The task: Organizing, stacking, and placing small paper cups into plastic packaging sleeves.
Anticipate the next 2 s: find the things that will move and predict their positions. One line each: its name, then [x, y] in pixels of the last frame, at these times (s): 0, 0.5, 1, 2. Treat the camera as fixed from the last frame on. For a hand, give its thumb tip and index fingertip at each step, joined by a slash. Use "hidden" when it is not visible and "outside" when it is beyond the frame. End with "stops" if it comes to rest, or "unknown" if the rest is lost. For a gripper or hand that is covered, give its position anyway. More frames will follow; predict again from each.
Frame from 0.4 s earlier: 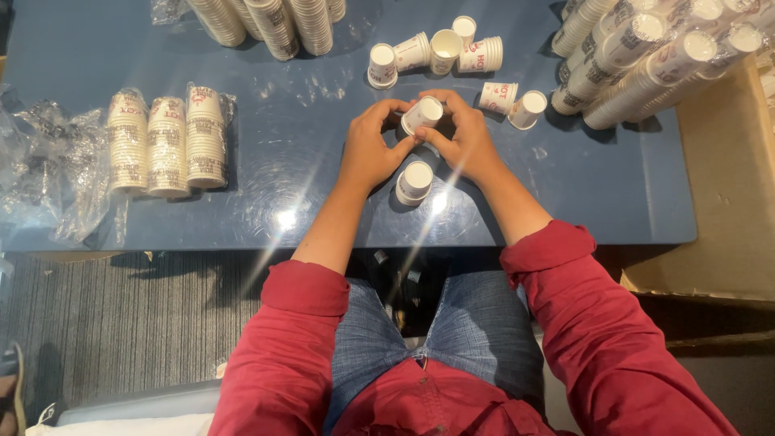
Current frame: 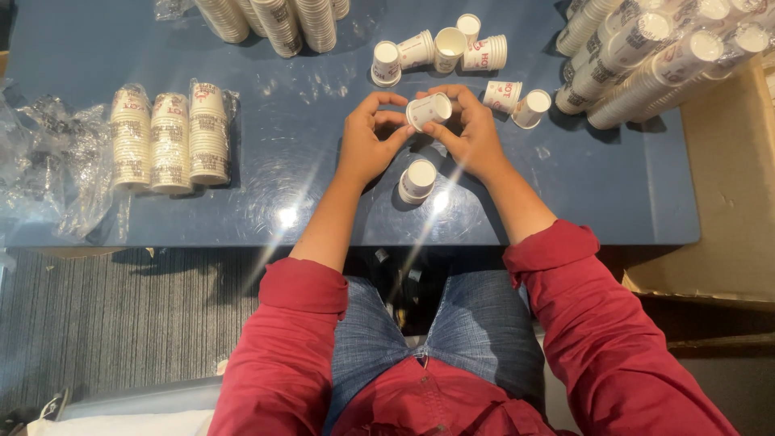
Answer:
short stack of white printed paper cups: [429, 111] [448, 100] [457, 133] [423, 163]
left hand: [414, 131]/[404, 106] [386, 121]/[384, 107] [407, 155]/[401, 132] [427, 176]/[414, 142]
right hand: [424, 126]/[429, 93] [441, 111]/[450, 80] [450, 152]/[470, 110] [435, 170]/[447, 153]

